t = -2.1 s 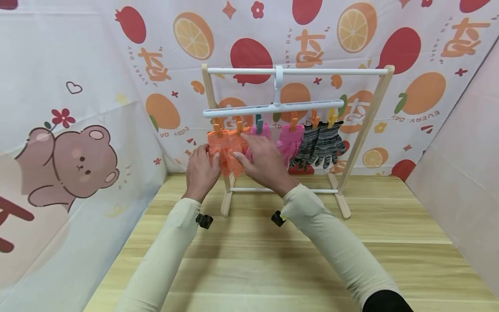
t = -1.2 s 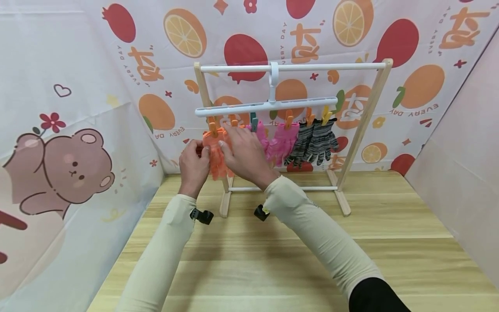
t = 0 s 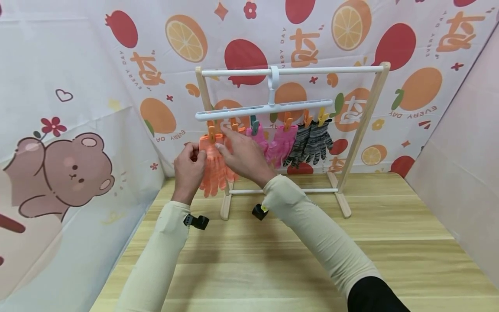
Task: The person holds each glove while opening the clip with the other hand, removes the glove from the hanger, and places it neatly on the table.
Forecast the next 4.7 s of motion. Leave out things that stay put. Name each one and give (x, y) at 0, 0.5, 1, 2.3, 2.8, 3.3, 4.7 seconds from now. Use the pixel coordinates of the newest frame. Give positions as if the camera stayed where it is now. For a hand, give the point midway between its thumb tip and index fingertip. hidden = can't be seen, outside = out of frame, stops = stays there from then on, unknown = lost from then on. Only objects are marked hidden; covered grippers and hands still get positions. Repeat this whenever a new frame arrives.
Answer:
orange knit glove: (213, 163) (215, 163) (217, 165) (219, 165) (219, 166) (218, 170) (216, 174)
left hand: (189, 150) (193, 147) (196, 148) (196, 153) (198, 153) (197, 157) (194, 161)
right hand: (205, 135) (205, 134) (201, 130) (195, 130) (197, 125) stops

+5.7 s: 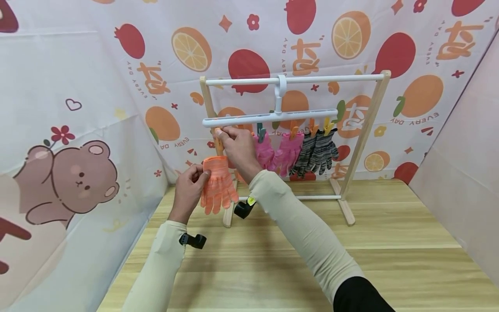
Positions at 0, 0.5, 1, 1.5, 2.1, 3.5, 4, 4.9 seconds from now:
orange knit glove: (218, 184) (217, 185) (216, 187) (215, 188) (215, 190) (212, 196) (212, 197) (211, 200)
left hand: (196, 171) (197, 172) (196, 174) (196, 175) (195, 177) (193, 181) (192, 182) (191, 185)

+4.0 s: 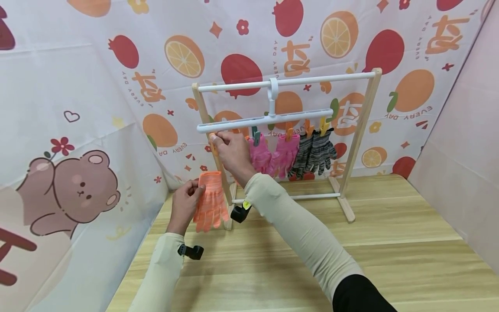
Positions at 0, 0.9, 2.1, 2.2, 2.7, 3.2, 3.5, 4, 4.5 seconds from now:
orange knit glove: (211, 200) (210, 203) (209, 206) (210, 207) (208, 210) (209, 212) stops
left hand: (190, 186) (190, 190) (189, 192) (189, 192) (188, 194) (189, 195) (189, 196) (191, 198) (193, 198)

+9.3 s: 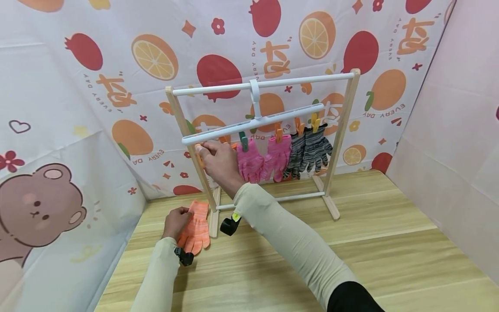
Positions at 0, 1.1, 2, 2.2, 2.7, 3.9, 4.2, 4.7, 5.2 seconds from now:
left hand: (178, 213) (176, 215) (174, 217) (174, 217) (190, 192) (206, 169) (204, 167) (203, 165) (200, 164)
right hand: (182, 147) (182, 147) (182, 146) (183, 145) (182, 145) (205, 136) (203, 135) (199, 138) (198, 138)

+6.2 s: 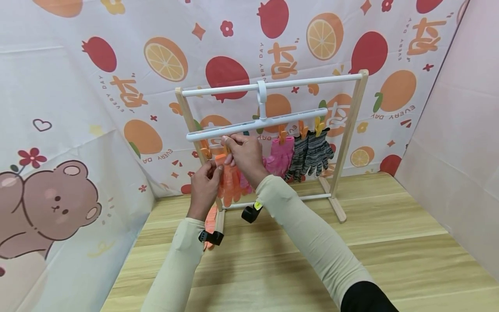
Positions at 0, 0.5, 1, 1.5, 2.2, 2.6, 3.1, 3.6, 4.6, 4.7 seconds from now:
orange knit glove: (228, 179) (226, 182) (222, 185) (220, 187) (218, 188) (216, 189) (214, 193) (213, 195) (210, 199) (210, 200)
left hand: (208, 166) (204, 171) (199, 172) (196, 174) (193, 177) (192, 178) (190, 180) (190, 182) (187, 187) (186, 187)

